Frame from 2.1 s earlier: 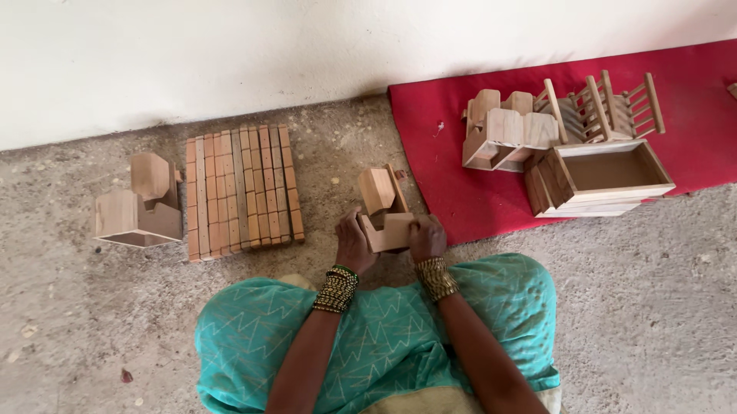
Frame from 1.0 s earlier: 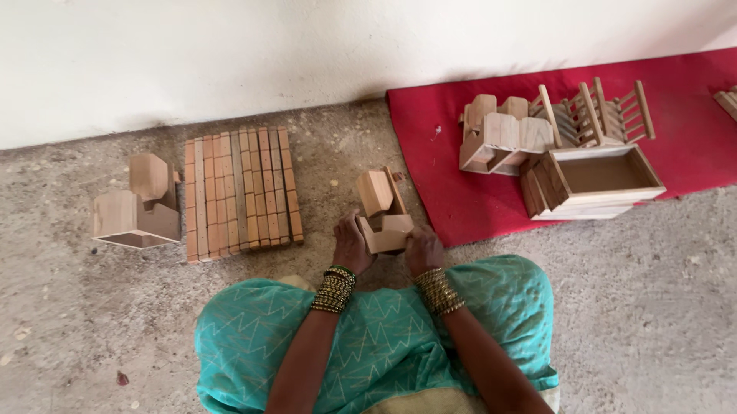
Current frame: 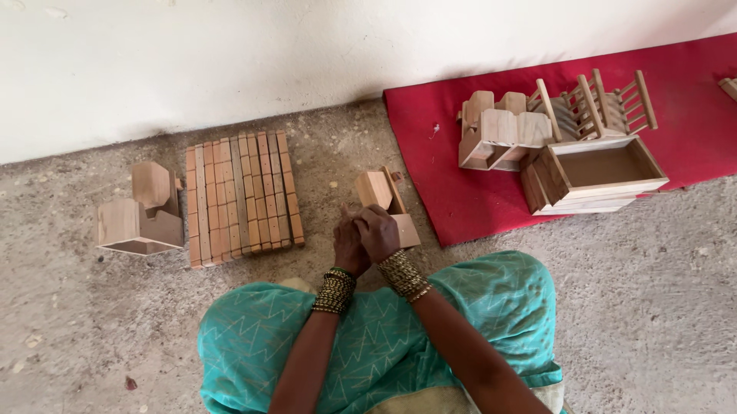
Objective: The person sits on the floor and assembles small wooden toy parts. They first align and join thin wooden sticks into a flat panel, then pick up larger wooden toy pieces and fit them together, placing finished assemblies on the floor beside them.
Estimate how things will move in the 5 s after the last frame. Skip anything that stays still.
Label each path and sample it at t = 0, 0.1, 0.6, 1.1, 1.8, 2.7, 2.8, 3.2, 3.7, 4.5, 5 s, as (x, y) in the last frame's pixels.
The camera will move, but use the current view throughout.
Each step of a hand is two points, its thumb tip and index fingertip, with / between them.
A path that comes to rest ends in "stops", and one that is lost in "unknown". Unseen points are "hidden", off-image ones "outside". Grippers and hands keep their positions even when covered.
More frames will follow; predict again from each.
small wooden holder with octagonal panel: (385, 209) (384, 209) (385, 205) (383, 203) (387, 214) (379, 219) (381, 221) (398, 220) (402, 219) (400, 225) (401, 226)
left hand: (381, 237)/(361, 201) (382, 236)/(348, 199) (383, 250)/(355, 201) (382, 224)/(392, 199) (352, 210)/(358, 190) (337, 202)/(336, 203) (333, 204)/(341, 206) (357, 213)/(363, 239) (372, 222)/(377, 236) (369, 221)/(369, 243) (373, 226)/(373, 242)
right hand: (355, 218)/(358, 216) (359, 230)/(361, 227) (364, 214)/(365, 210) (419, 213)/(417, 208) (428, 209)/(425, 204) (401, 219)/(398, 211) (391, 223)/(388, 216) (381, 233)/(376, 227) (389, 227)/(386, 221) (394, 224)/(394, 215) (429, 218)/(428, 216)

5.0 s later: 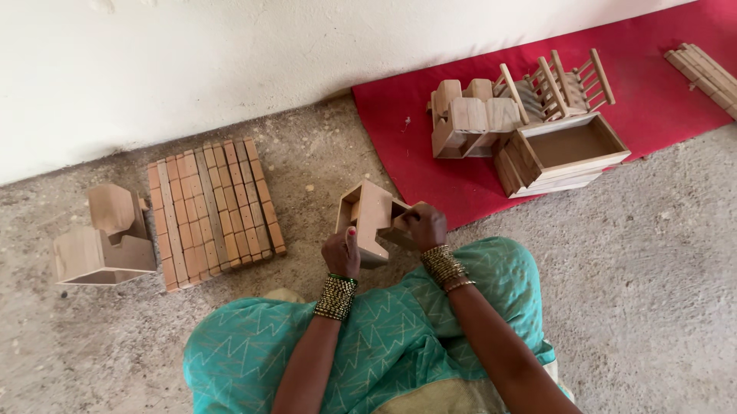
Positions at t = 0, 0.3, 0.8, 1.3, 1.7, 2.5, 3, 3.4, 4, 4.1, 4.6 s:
small wooden holder with octagonal panel: (379, 222) (379, 223) (379, 222) (380, 218) (381, 221) (349, 222) stops
left hand: (351, 225)/(353, 241) (351, 226)/(353, 240) (353, 225)/(357, 235) (358, 223)/(359, 230) (388, 246)/(370, 222) (298, 214)/(314, 225) stops
right hand: (407, 211)/(405, 209) (417, 214)/(416, 215) (417, 215)/(415, 217) (412, 217)/(410, 219) (405, 220)/(408, 216) (385, 199)/(385, 194) (363, 199)/(357, 199) (367, 186)/(369, 192) (367, 202)/(364, 199) (358, 216)/(355, 213) (351, 210)/(352, 212)

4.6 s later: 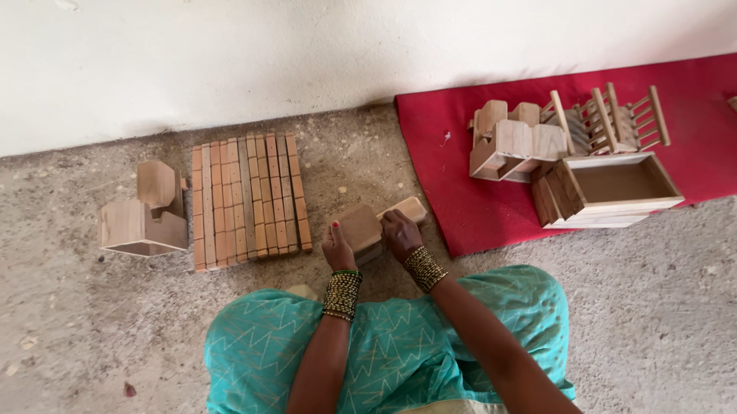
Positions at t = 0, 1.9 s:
small wooden holder with octagonal panel: (373, 230) (78, 218)
left hand: (330, 215)/(345, 228) (6, 280)/(43, 260)
right hand: (381, 216)/(381, 218) (426, 214)/(427, 209)

